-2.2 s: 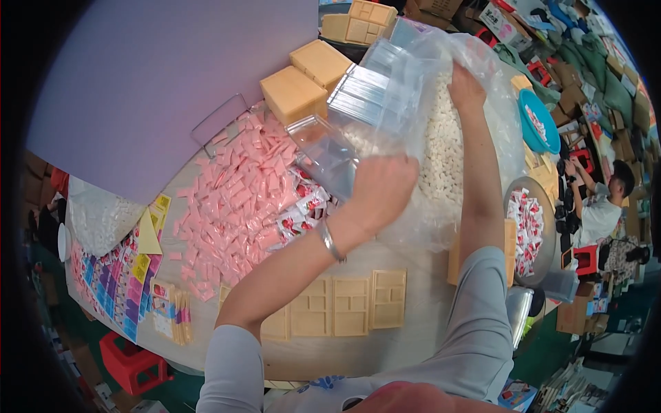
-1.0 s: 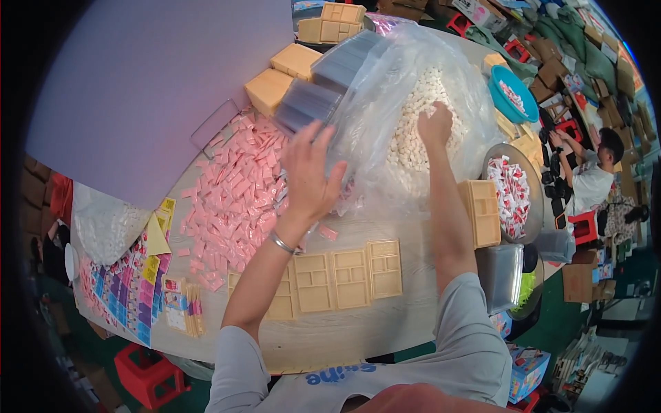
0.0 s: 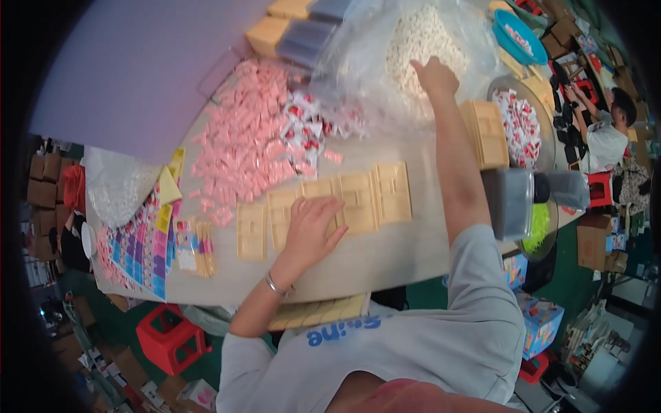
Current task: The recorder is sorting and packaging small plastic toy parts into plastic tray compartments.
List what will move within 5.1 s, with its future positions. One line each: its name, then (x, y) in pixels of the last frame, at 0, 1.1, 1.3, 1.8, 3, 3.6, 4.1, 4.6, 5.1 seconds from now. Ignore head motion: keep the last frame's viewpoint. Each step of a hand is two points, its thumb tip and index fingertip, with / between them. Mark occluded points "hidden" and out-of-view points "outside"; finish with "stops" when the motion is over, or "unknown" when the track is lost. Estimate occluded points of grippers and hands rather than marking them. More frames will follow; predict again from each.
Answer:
yellow label backing sheet: (315, 313) (309, 314) (313, 295) (317, 275) (310, 277) stops
left hand: (343, 225)/(340, 199) (288, 334)/(292, 326) (296, 296)/(294, 287) (332, 260)/(331, 241) (399, 243)/(390, 203) (389, 239)/(385, 201) (386, 237)/(375, 197) (392, 232)/(387, 194) (339, 227)/(340, 194)
right hand: (418, 65)/(432, 68) (409, 188)/(404, 190) (408, 186)/(403, 193) (407, 191)/(401, 196) (404, 218)/(405, 211) (399, 203)/(400, 198) (391, 199)/(391, 194) (396, 181)/(399, 180) (431, 163)/(421, 156)

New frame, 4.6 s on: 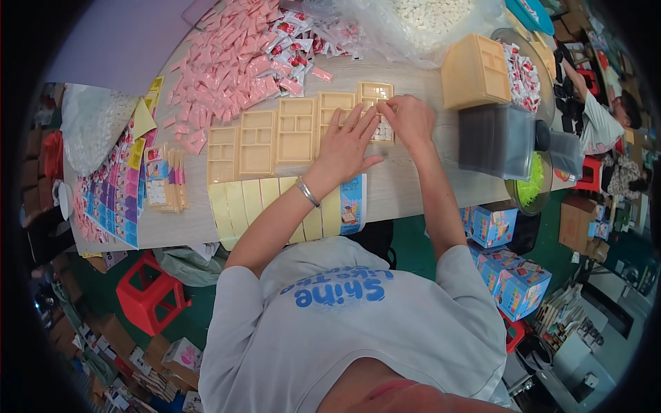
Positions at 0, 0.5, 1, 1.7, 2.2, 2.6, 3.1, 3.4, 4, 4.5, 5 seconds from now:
handful of small white pieces: hidden hidden hidden (359, 107) (339, 127) (342, 127) (344, 131) (342, 131) (342, 129) (331, 129) (332, 128)
left hand: (381, 158)/(377, 116) (323, 150)/(326, 113) (335, 152)/(327, 117) (338, 147)/(329, 112) (338, 147)/(329, 112) (335, 138)/(332, 116) (348, 161)/(341, 121) (349, 163)/(338, 122) (335, 139)/(334, 130) (323, 137)/(324, 132) (338, 166)/(330, 127)
right hand: (387, 105)/(391, 105) (427, 88)/(417, 81) (408, 10)/(419, 3) (369, 90)/(362, 90) (360, 90)/(349, 103) (371, 92)/(355, 95) (355, 128)/(354, 121) (344, 118)/(348, 115) (353, 125)/(357, 121) (354, 146)/(357, 144) (336, 107)/(340, 106)

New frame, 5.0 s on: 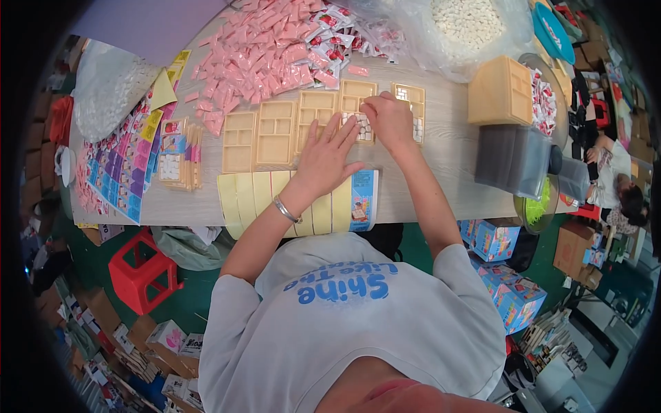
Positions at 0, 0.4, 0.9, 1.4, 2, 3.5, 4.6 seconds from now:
handful of small white pieces: hidden hidden hidden hidden (490, 21) (339, 133) (334, 137)
left hand: (360, 164)/(357, 125) (338, 143)/(332, 112) (336, 145)/(342, 120) (365, 163)/(360, 120) (316, 141)/(312, 113) (323, 143)/(323, 131) (335, 165)/(324, 127)
right hand: (364, 107)/(368, 106) (370, 125)/(371, 123) (361, 126)/(361, 122) (466, 13)/(472, 12) (473, 15)/(485, 18) (370, 100)/(363, 108) (341, 119)/(345, 117)

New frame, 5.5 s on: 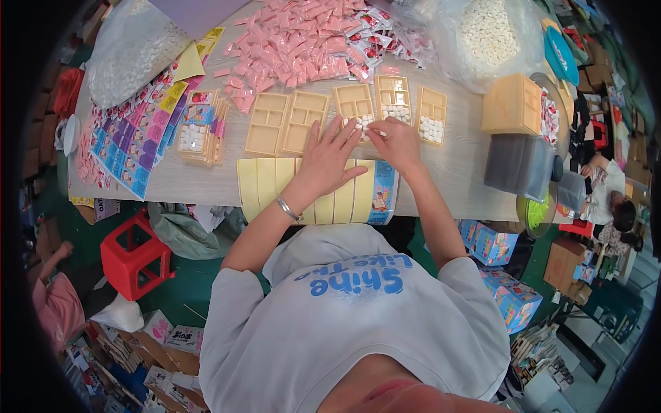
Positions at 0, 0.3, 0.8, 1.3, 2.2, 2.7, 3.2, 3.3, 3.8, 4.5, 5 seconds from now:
yellow label backing sheet: (317, 191) (317, 191) (317, 191) (317, 191) (317, 191) (315, 191) (301, 203) (302, 204) (332, 186) (340, 191) (340, 191)
handful of small white pieces: hidden hidden hidden hidden hidden hidden hidden hidden hidden (508, 55) (339, 119)
left hand: (363, 170)/(358, 130) (360, 172)/(352, 129) (365, 167)/(357, 125) (346, 154)/(345, 126) (360, 136)/(361, 118) (373, 158)/(369, 114) (345, 200)/(340, 170) (345, 200)/(341, 175) (392, 178)/(392, 167) (336, 154)/(337, 131) (321, 147)/(314, 110)
right hand: (371, 133)/(371, 128) (366, 134)/(366, 128) (374, 132)/(373, 128) (367, 144)/(369, 131) (410, 153)/(408, 148) (391, 178)/(397, 155) (367, 179)/(369, 167) (365, 176)/(368, 168) (507, 39)/(501, 34) (510, 39)/(507, 40) (345, 93)/(342, 95)

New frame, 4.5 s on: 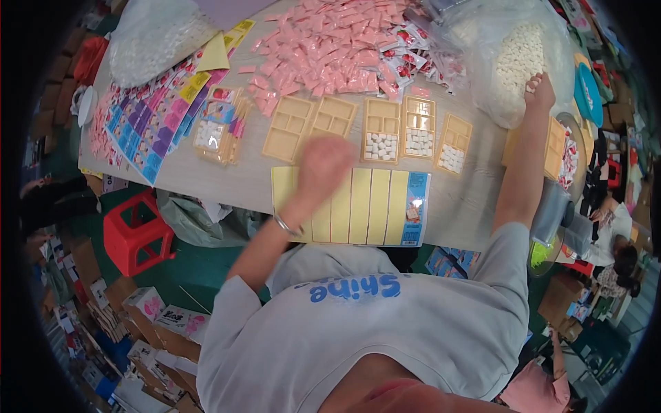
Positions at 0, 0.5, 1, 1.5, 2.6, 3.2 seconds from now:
handful of small white pieces: (534, 85) (358, 136) (342, 147) (342, 151) (345, 150) hidden
left hand: (351, 171)/(354, 149) (336, 161)/(333, 123) (337, 170)/(332, 131) (332, 160)/(333, 146) (349, 178)/(340, 141) (352, 183)/(346, 143)
right hand: (538, 69)/(535, 69) (367, 111)/(363, 112) (353, 124)/(347, 123) (358, 151)/(352, 140) (362, 150)/(360, 144) (356, 115)/(358, 113)

